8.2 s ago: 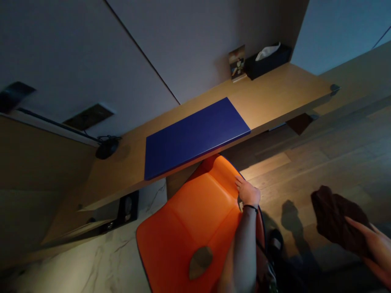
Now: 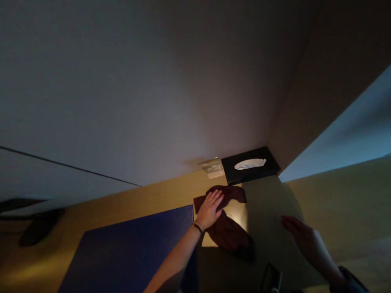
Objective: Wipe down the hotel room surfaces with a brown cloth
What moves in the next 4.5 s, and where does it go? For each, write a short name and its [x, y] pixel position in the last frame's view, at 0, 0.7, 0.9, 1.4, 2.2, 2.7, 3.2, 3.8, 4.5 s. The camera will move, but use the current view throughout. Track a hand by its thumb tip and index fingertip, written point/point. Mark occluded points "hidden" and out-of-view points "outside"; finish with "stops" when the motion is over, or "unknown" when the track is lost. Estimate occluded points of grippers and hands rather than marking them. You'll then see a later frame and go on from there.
brown cloth: [225, 224] [231, 201] [226, 202] [198, 205] stops
black tissue box: [250, 166] [250, 167] [250, 168] [262, 199] [259, 199] [258, 199] [258, 198] [261, 199] [261, 201]
left hand: [220, 210]/[225, 195] [252, 183]/[255, 178] [214, 187]/[219, 183] [248, 209]/[252, 193] [250, 205]/[253, 208] [245, 212]/[250, 215] [242, 205]/[246, 208] [243, 203]/[250, 201] [236, 191]/[237, 194]
right hand: [286, 223]/[281, 219] [269, 183]/[259, 170] [269, 187]/[259, 173] [286, 233]/[274, 215] [280, 204]/[279, 196] [282, 206]/[275, 204] [274, 196]/[271, 191] [256, 210]/[250, 201] [259, 210]/[252, 205]

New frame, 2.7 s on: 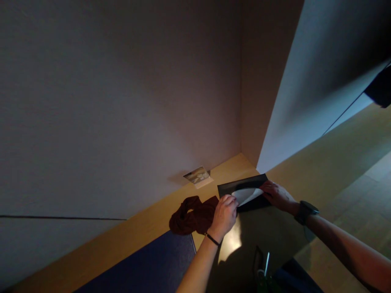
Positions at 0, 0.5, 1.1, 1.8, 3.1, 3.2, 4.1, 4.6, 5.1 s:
left hand: [236, 207]/[241, 209] [232, 203]/[236, 204] [232, 200]/[238, 196] [224, 192]/[226, 194] [236, 202]/[238, 198] [234, 200]/[236, 196] [232, 193]/[235, 193] [234, 193]/[235, 190] [238, 204]/[242, 200]
right hand: [264, 193]/[259, 193] [257, 187]/[253, 184] [245, 203]/[239, 197] [247, 201]/[241, 200] [246, 197]/[244, 199] [247, 196]/[245, 199] [248, 199]/[248, 200] [252, 200]/[245, 200] [252, 201]/[246, 197]

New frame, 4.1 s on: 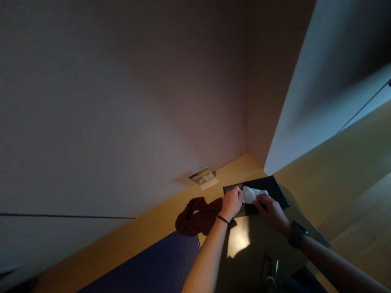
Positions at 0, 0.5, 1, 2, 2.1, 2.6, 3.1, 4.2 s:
black tissue box: [255, 196] [256, 197] [255, 197] [254, 196] [254, 196] [253, 196] [253, 196] [282, 230]
left hand: [238, 195]/[241, 196] [240, 196]/[242, 193] [245, 207]/[249, 202] [244, 197]/[249, 199] [244, 197]/[249, 198] [240, 200]/[245, 199] [239, 201]/[244, 194] [217, 228]/[222, 215]
right hand: [255, 202]/[255, 204] [260, 204]/[252, 203] [260, 204]/[253, 200] [268, 196]/[261, 195] [267, 195]/[260, 193] [269, 196]/[260, 191] [267, 194]/[259, 191] [310, 228]/[310, 218]

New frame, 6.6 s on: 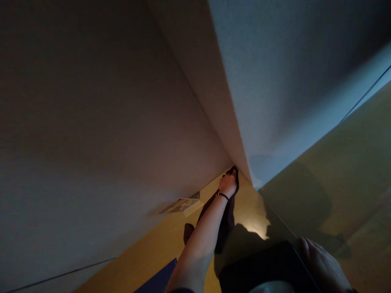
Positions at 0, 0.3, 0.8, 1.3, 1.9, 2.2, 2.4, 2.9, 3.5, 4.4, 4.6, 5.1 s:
brown cloth: [221, 220] [211, 213] [211, 210] [213, 218] [210, 221] [219, 229] [216, 232] [206, 232] [220, 220] [219, 228] [221, 222] [209, 231]
black tissue box: [268, 275] [268, 276] [270, 278] [269, 280] [271, 283] [273, 289] [271, 288] [273, 288] [269, 281] [269, 282] [270, 285] [271, 288]
left hand: [233, 179]/[235, 172] [234, 180]/[235, 172] [235, 177]/[235, 172] [241, 184]/[240, 177] [235, 182]/[234, 174] [215, 193]/[214, 185] [212, 194]/[210, 188] [235, 201]/[236, 190] [223, 183]/[228, 176] [223, 189]/[228, 181] [227, 183]/[230, 176] [242, 207]/[246, 195]

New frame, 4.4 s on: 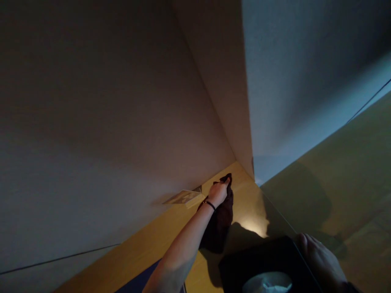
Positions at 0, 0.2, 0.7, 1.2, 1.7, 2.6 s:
brown cloth: [220, 220] [222, 214] [210, 221] [208, 224] [210, 221] [213, 224]
black tissue box: [267, 272] [268, 275] [269, 277] stops
left hand: [225, 183]/[230, 176] [230, 177]/[232, 170] [244, 200]/[248, 189] [242, 203]/[246, 193] [243, 199]/[247, 189] [250, 204]/[253, 192]

